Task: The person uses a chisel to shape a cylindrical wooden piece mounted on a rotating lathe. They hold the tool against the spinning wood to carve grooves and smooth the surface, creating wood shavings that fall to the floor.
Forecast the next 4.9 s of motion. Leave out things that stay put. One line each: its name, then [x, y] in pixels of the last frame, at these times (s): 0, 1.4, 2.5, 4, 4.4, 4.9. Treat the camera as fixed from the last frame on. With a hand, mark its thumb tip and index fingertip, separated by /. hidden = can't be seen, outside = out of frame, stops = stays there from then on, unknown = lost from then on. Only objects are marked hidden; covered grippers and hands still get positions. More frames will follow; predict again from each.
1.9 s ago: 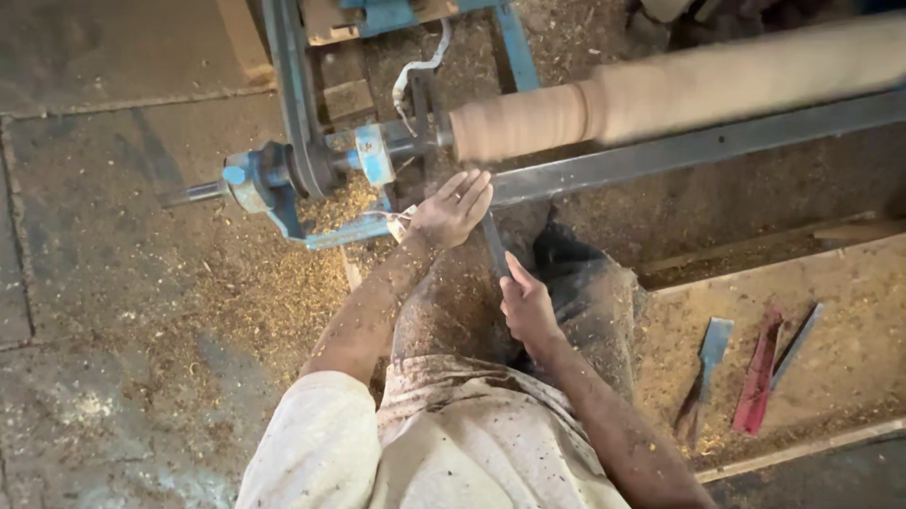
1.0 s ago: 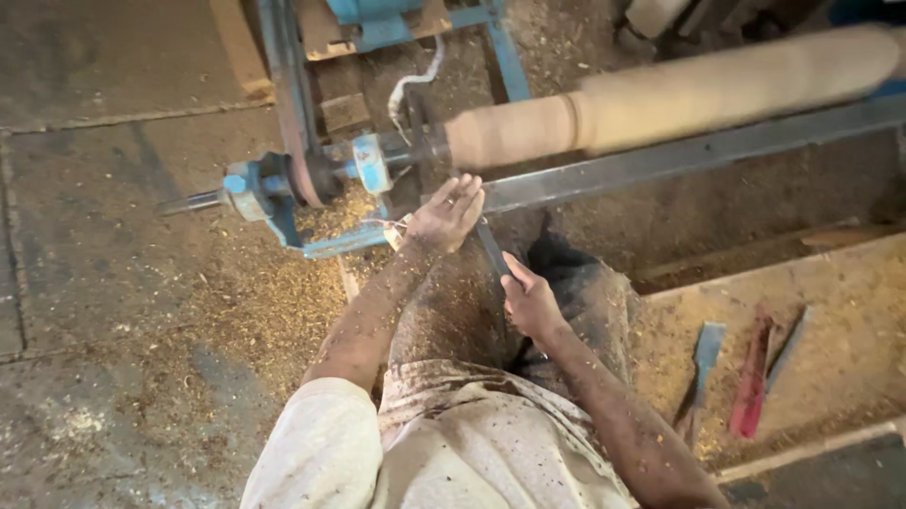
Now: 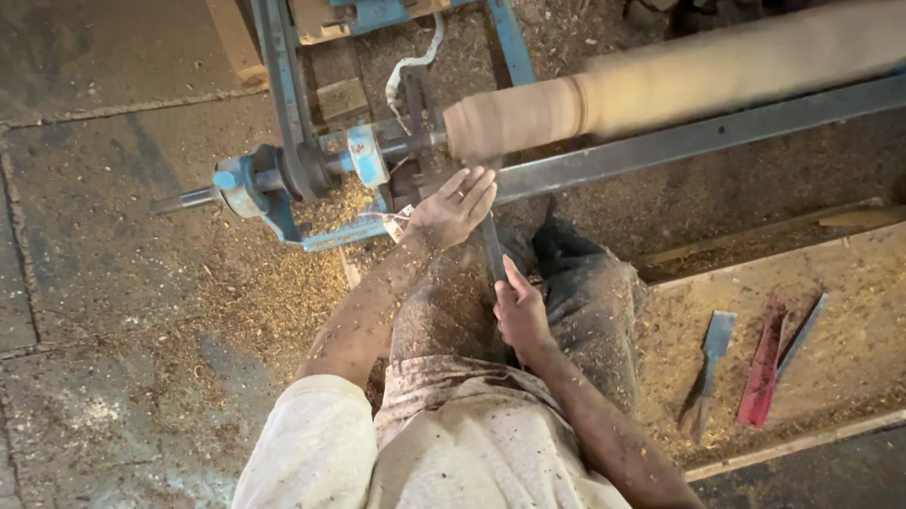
left hand: [480, 213]/[490, 184] [472, 209]/[479, 178] [479, 225]/[501, 202] [478, 222]/[493, 197] stops

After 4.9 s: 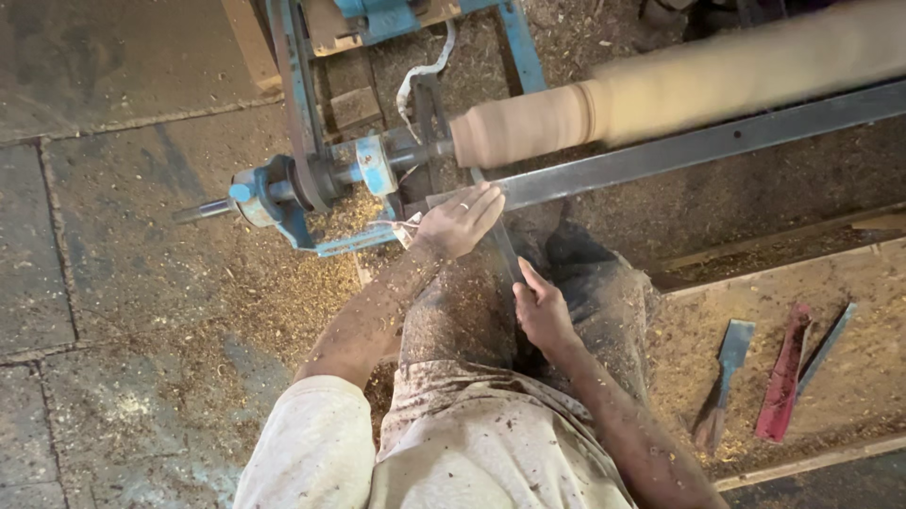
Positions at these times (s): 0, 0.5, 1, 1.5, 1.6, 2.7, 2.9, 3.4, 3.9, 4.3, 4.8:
right hand: [515, 288]/[517, 261] [517, 286]/[515, 261] [519, 282]/[519, 256] [519, 282]/[518, 256] [519, 281]/[518, 255] [522, 274]/[520, 248] [508, 287]/[511, 260] [510, 282]/[512, 255] [524, 278]/[521, 252] [501, 303]/[506, 274] [508, 301]/[512, 273]

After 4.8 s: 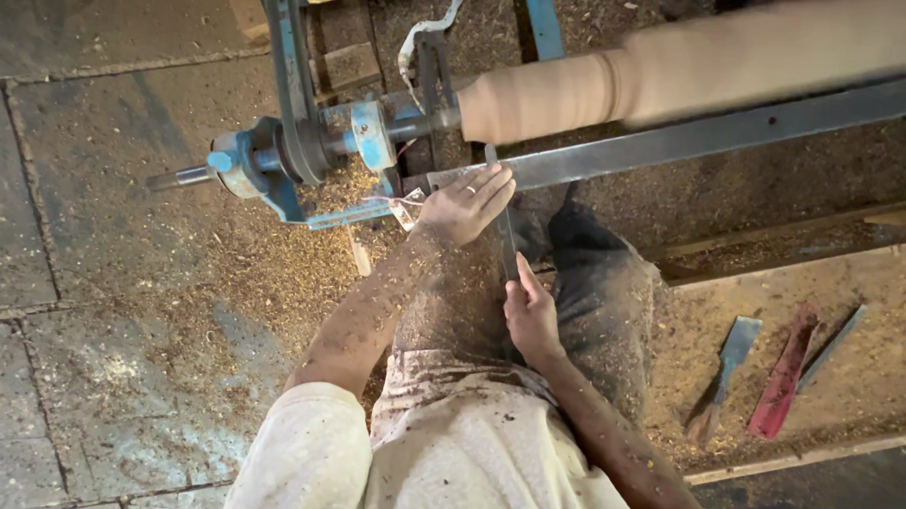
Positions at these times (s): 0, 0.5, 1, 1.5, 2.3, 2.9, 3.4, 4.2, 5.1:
long flat dark steel turning chisel: [507, 240] [511, 239] [515, 235] [514, 228] [518, 239] [501, 294] [521, 261] [522, 239] [527, 240]
left hand: [493, 208]/[509, 182] [497, 206]/[510, 178] [495, 204]/[508, 174] [492, 202]/[504, 172] [489, 223]/[498, 185] [502, 296]/[491, 284] [500, 234]/[513, 204] [502, 200]/[518, 176] [503, 203]/[520, 177]
right hand: [508, 285]/[514, 256] [516, 282]/[520, 252] [524, 279]/[522, 248] [531, 274]/[529, 243] [538, 275]/[537, 245] [528, 323]/[524, 315] [528, 302]/[515, 296] [530, 287]/[532, 255] [536, 286]/[535, 254]

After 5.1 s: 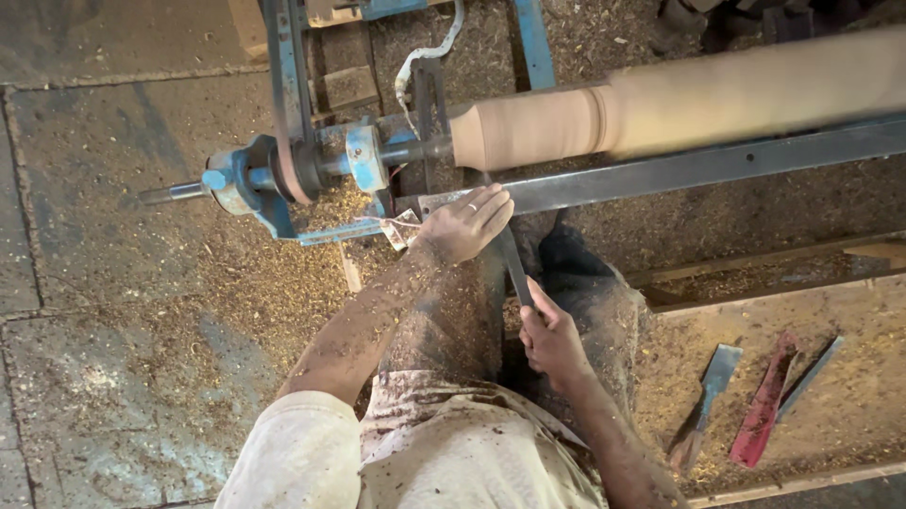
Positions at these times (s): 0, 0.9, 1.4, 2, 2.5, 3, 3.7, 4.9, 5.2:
right hand: [522, 311]/[521, 278] [505, 311]/[507, 279] [507, 308]/[509, 276] [515, 308]/[513, 270] [522, 301]/[519, 268] [517, 299]/[516, 266] [517, 306]/[517, 274] [531, 297]/[527, 262] [536, 294]/[532, 261]

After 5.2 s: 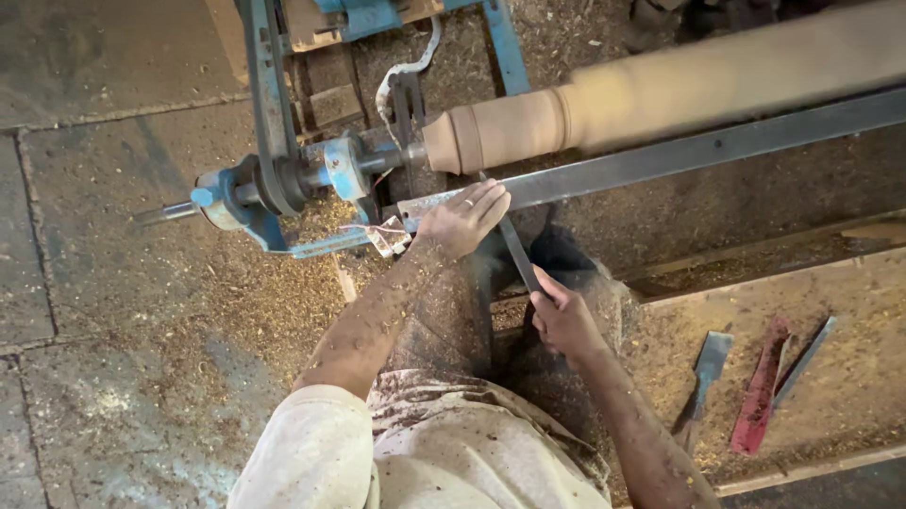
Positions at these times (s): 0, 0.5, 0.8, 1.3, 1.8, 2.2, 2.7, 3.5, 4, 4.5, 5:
long flat dark steel turning chisel: [518, 256] [515, 256] [512, 259] [539, 245] [510, 259] [524, 251] [519, 252] [544, 268] [557, 274] stops
left hand: [484, 219]/[505, 194] [486, 220]/[502, 195] [489, 216]/[502, 194] [499, 212]/[514, 184] [495, 211]/[510, 186] [497, 210]/[511, 185] [493, 212]/[511, 185] [552, 297]/[561, 285] [570, 308]/[580, 293] [568, 300]/[577, 291] [569, 301]/[578, 292]
right hand: [532, 296]/[527, 265] [524, 297]/[521, 265] [520, 296]/[516, 266] [558, 279]/[552, 252] [510, 295]/[511, 267] [537, 290]/[534, 260] [526, 291]/[524, 264] [524, 268]/[520, 259] [513, 276]/[519, 258] [520, 270]/[520, 261] [525, 269]/[525, 258]

